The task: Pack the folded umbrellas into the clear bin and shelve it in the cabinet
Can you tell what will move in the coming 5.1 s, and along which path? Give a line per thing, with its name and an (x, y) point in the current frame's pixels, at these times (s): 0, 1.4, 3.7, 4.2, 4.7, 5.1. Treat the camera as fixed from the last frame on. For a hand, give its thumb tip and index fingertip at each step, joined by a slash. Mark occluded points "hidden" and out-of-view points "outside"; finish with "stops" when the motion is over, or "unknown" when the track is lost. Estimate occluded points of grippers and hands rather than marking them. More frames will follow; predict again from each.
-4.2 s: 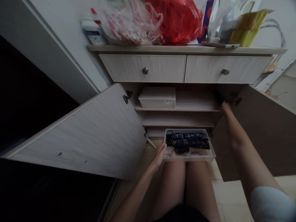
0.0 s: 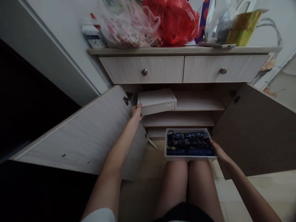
clear plastic bin: (190, 146) (209, 122) hidden hidden hidden hidden
white box casing: (157, 102) (160, 118) (180, 119) (181, 107) (182, 102) (182, 102)
left hand: (141, 103)/(140, 105) (138, 118)/(141, 120) (158, 119)/(162, 122) (165, 108)/(165, 110) (167, 100)/(165, 108) (171, 115)/(167, 109)
right hand: (209, 139)/(204, 141) (231, 121)/(225, 123) unknown

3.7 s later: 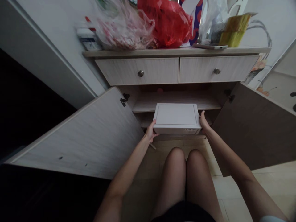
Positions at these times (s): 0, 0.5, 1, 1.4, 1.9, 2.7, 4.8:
white box casing: (177, 118) (178, 107) (178, 102) (178, 101) (178, 101) (178, 97) (178, 94)
left hand: (155, 120)/(159, 122) (162, 109)/(163, 111) (163, 101)/(162, 108) (168, 116)/(164, 110) (171, 114)/(167, 106) (173, 105)/(168, 98) unknown

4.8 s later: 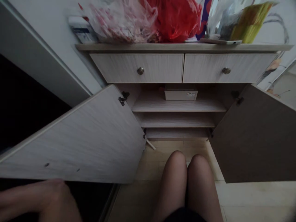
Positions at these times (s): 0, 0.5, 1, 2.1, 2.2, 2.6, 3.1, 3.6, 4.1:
left cabinet door: (86, 139) hidden hidden (148, 117) (149, 117) (150, 114) (150, 112) stops
right cabinet door: (257, 134) (255, 135) (253, 135) (213, 118) (212, 117) (211, 114) (209, 112) stops

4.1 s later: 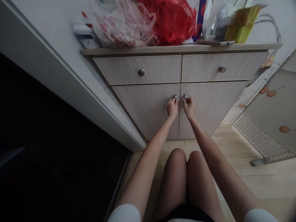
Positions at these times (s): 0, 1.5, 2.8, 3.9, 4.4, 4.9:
left cabinet door: (151, 110) (151, 113) (144, 123) (96, 141) (88, 138) (88, 138)
right cabinet door: (208, 109) (209, 112) (223, 117) hidden (252, 127) (252, 127)
left hand: (177, 100)/(178, 101) (171, 111)/(171, 105) (150, 142)/(150, 139) (71, 166)/(71, 165) (156, 104)/(154, 100) (170, 97)/(168, 91)
right hand: (184, 98)/(185, 101) (193, 113)/(192, 102) (222, 139)/(219, 137) unknown

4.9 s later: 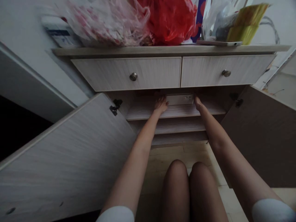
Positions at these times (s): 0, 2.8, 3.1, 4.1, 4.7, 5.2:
white box casing: (179, 98) (147, 105) (147, 106) (148, 105) (147, 108) (147, 108)
left cabinet door: (65, 160) (65, 160) (65, 160) (65, 160) (65, 160) (80, 163)
right cabinet door: (261, 137) (261, 137) (261, 137) (261, 137) (261, 137) (257, 131)
left hand: (168, 102)/(166, 95) (144, 107)/(144, 103) (144, 107)/(144, 103) (144, 108)/(143, 103) (136, 96)/(134, 89) outside
right hand: (192, 92)/(189, 94) (182, 109)/(179, 99) (184, 104)/(181, 92) unknown

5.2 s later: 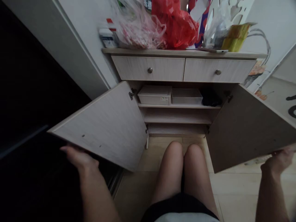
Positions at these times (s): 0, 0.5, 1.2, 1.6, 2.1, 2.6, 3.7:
left cabinet door: (109, 126) (140, 122) (156, 109) (155, 107) stops
right cabinet door: (246, 126) (217, 117) (206, 110) stops
left hand: (68, 146)/(63, 134) (136, 136)/(134, 133) (177, 103)/(177, 102) (178, 100)/(177, 100) (178, 100)/(178, 100) (171, 104)/(174, 113) (179, 99)/(179, 101)
right hand: (286, 151)/(278, 141) (219, 130)/(218, 128) (187, 100)/(187, 102) (185, 98)/(185, 99) (185, 97)/(185, 98) (191, 105)/(190, 112) (185, 96)/(183, 101)

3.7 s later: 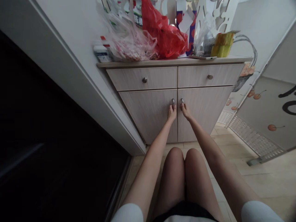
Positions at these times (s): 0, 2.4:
left cabinet door: (152, 115) (107, 134)
right cabinet door: (202, 113) (241, 125)
left hand: (175, 105)/(176, 107) (128, 131)/(121, 123)
right hand: (182, 101)/(180, 107) (251, 113)/(256, 109)

